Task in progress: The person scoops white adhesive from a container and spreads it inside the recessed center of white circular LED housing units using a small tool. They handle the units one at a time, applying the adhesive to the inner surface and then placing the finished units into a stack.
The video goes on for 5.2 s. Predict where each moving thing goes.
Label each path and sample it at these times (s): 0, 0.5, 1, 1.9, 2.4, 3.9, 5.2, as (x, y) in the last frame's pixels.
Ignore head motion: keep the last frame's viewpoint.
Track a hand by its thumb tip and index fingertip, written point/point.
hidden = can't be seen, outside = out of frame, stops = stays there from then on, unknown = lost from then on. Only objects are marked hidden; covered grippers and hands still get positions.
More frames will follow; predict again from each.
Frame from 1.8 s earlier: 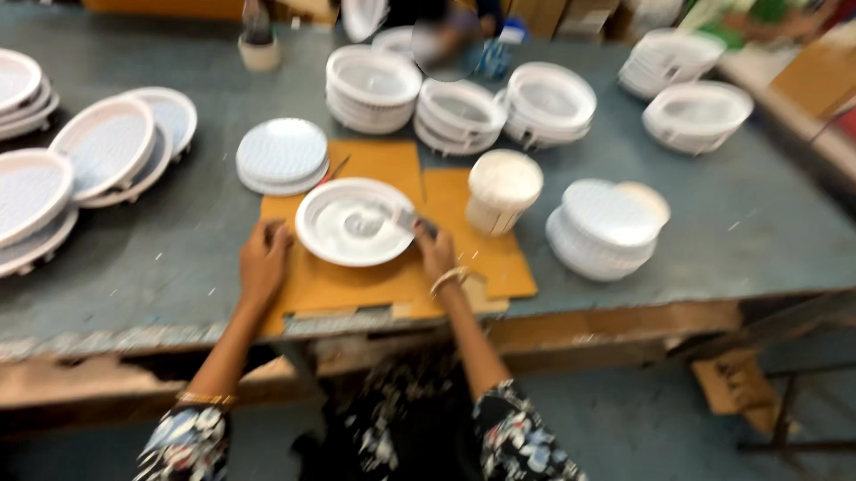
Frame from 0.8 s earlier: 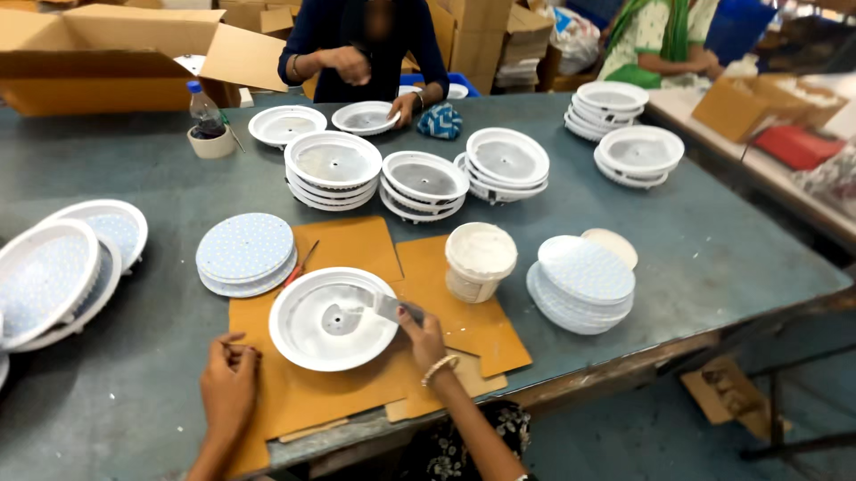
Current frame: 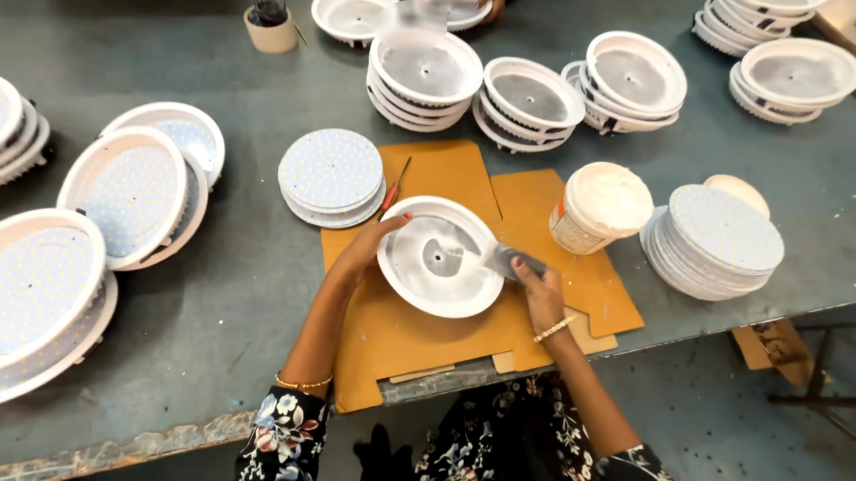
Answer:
white round LED housing: (440, 257) (441, 269) (440, 275) (440, 275) (446, 279) (454, 299) (434, 300)
small metal scraper: (511, 262) (615, 189) (613, 185) (456, 247) (462, 242) (490, 284) (451, 297)
left hand: (405, 221)/(408, 218) (409, 232)/(415, 220) (406, 232)/(411, 222) (396, 235)/(406, 219) (410, 250)/(418, 224) (420, 282)/(417, 247) (381, 267)/(397, 245)
right hand: (518, 265)/(512, 257) (611, 199)/(608, 190) (610, 197)/(609, 188) (469, 254)/(462, 237) (480, 257)/(462, 235) (494, 291)/(482, 276) (469, 310)/(450, 297)

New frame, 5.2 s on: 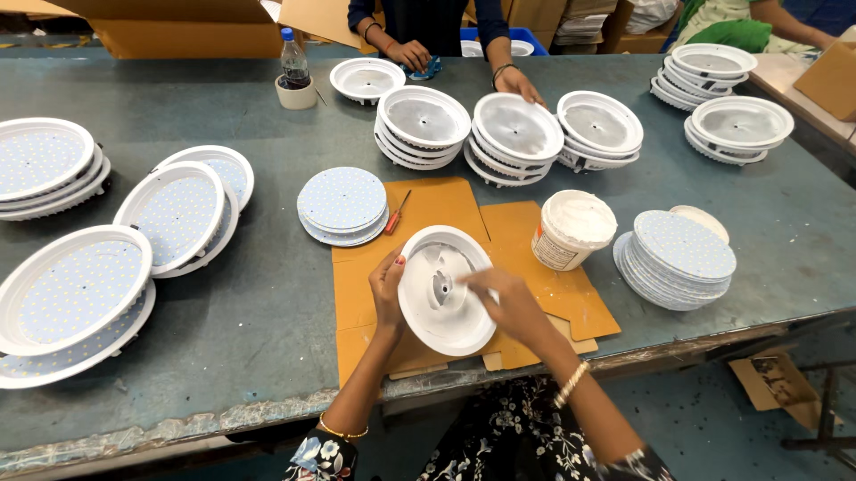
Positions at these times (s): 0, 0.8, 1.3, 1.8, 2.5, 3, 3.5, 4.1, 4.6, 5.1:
white round LED housing: (447, 290) (420, 283) (400, 274) (392, 271) (379, 272) (370, 250) (370, 238) (408, 251) (440, 272) (440, 272)
small metal scraper: (461, 283) (451, 246) (464, 250) (468, 298) (471, 265) (475, 299) (476, 290) (487, 262) (498, 270) (505, 285)
left hand: (401, 259)/(414, 244) (398, 261)/(409, 250) (402, 261)/(414, 242) (402, 261)/(415, 243) (402, 262)/(415, 243) (402, 260)/(413, 241) (404, 263)/(414, 242) (391, 248)/(387, 254) (397, 209)/(353, 167) (395, 198)/(350, 165)
right hand: (477, 294)/(460, 283) (446, 247)/(441, 238) (470, 258)/(459, 244) (469, 301)/(456, 288) (472, 269)/(459, 259) (472, 305)/(461, 290) (477, 293)/(465, 280) (485, 257)/(480, 252) (509, 263)/(498, 255) (518, 280)/(506, 270)

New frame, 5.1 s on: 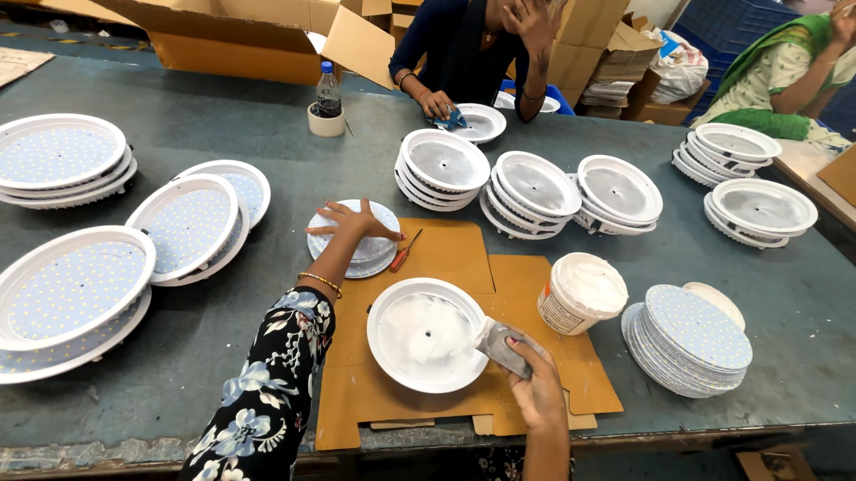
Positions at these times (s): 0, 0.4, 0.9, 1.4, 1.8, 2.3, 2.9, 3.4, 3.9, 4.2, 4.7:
small metal scraper: (503, 346) (529, 356) (440, 361) (402, 365) (464, 331) (456, 350) (447, 342) (461, 371) (462, 383) (477, 394) (455, 354)
round LED circuit plate: (354, 231) (364, 214) (397, 374) (395, 376) (411, 377) (420, 371) (419, 368) (426, 348) (434, 351) (442, 344) (416, 340)
left hand: (402, 240)/(363, 201) (405, 207)/(366, 165) (337, 346)/(402, 329) (334, 356)/(412, 333) (368, 361)/(428, 340) (402, 356)/(426, 327) (375, 320)/(441, 327) (387, 305)/(453, 312) (432, 361)/(422, 287) (460, 387)/(429, 281) (389, 348)/(408, 282)
right hand: (516, 343)/(505, 330) (550, 357)/(535, 342) (436, 366)/(441, 325) (401, 408)/(397, 367) (467, 333)/(463, 314) (445, 353)/(443, 328) (465, 360)/(447, 336) (474, 395)/(459, 366) (452, 381)/(452, 368) (458, 391)/(456, 385) (447, 354)/(446, 341)

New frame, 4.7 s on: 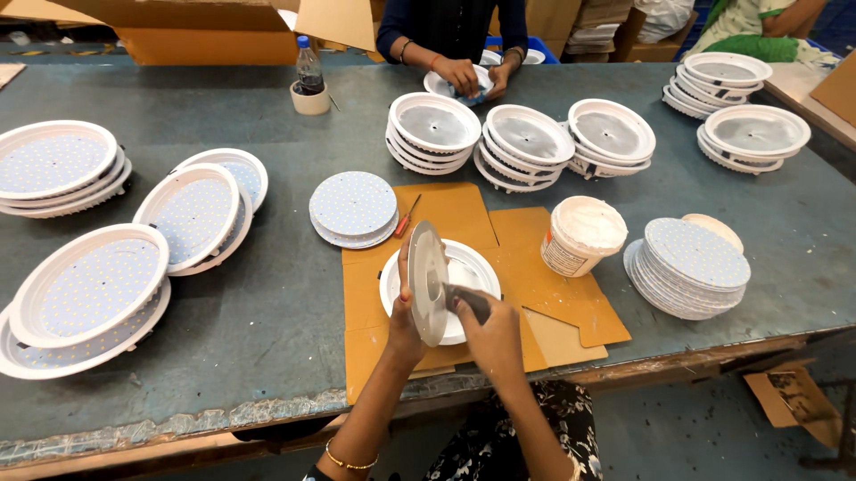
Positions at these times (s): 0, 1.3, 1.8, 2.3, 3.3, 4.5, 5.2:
small metal scraper: (465, 301) (453, 315) (457, 279) (469, 279) (474, 292) (547, 291) (512, 289)
round LED circuit plate: (428, 283) (424, 298) (432, 305) (439, 308) (435, 322) (440, 293) (446, 288)
left hand: (403, 294)/(414, 238) (396, 300)/(429, 265) (399, 306)/(439, 286) (405, 306)/(446, 293) (375, 290)/(431, 280) (398, 288)/(374, 281) (421, 298)/(399, 256)
right hand: (458, 301)/(456, 290) (448, 316)/(443, 301) (451, 278)/(446, 265) (457, 281)/(453, 267) (478, 302)/(456, 279) (551, 296)/(547, 282) (510, 288)/(509, 279)

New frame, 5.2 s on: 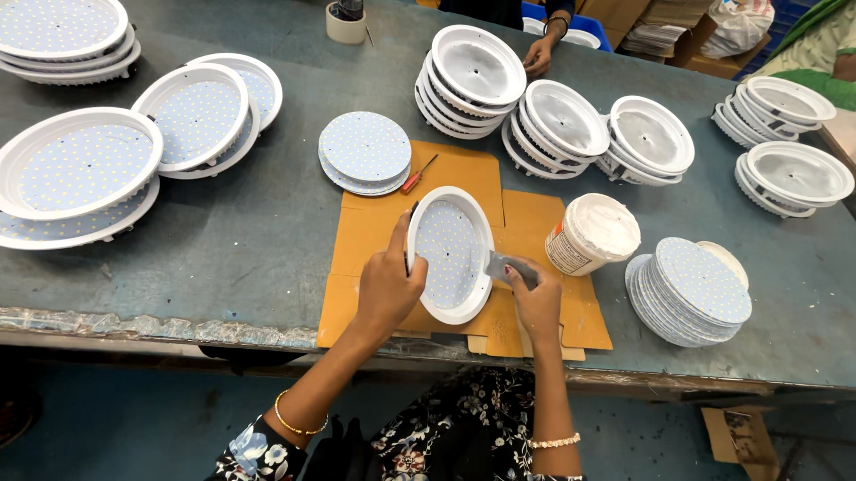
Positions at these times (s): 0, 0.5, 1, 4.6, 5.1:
white round LED housing: (449, 254) (429, 266) (174, 286) hidden hidden
small metal scraper: (511, 270) (519, 278) (542, 280) (523, 288) (526, 287)
round LED circuit plate: (447, 254) (434, 258) (220, 270) hidden hidden
left hand: (419, 257)/(406, 210) (394, 261)/(381, 219) (168, 306)/(169, 283) unknown
right hand: (509, 269)/(510, 259) (521, 279)/(521, 267) (551, 283)/(551, 274) (534, 291)/(533, 278) (535, 293)/(537, 277)

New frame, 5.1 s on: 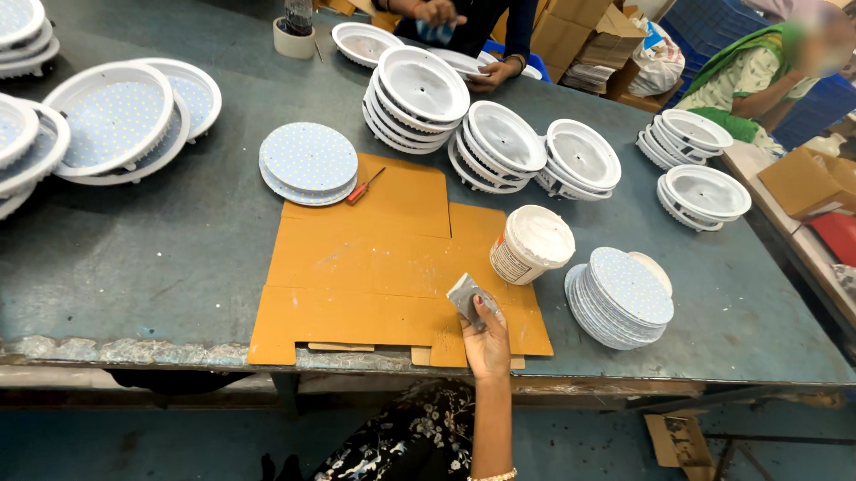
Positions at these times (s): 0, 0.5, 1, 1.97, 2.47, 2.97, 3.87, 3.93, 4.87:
small metal scraper: (471, 299) (462, 306) (469, 300) (464, 307) (463, 304) (462, 303) (470, 306) (474, 306) (496, 303)
stack of white housings with LED plates: (32, 155) outside outside outside outside outside hidden hidden hidden
white round LED housing: (423, 84) (423, 84) (423, 84) (423, 84) (423, 84) (423, 84) (423, 96) (425, 93) (388, 275)
right hand: (479, 304)/(481, 289) (474, 307)/(471, 297) (477, 302)/(476, 292) (475, 307)/(474, 297) (474, 306)/(474, 297) (473, 304)/(470, 294) (486, 304)/(480, 296) (486, 306)/(480, 296) (509, 304)/(508, 294)

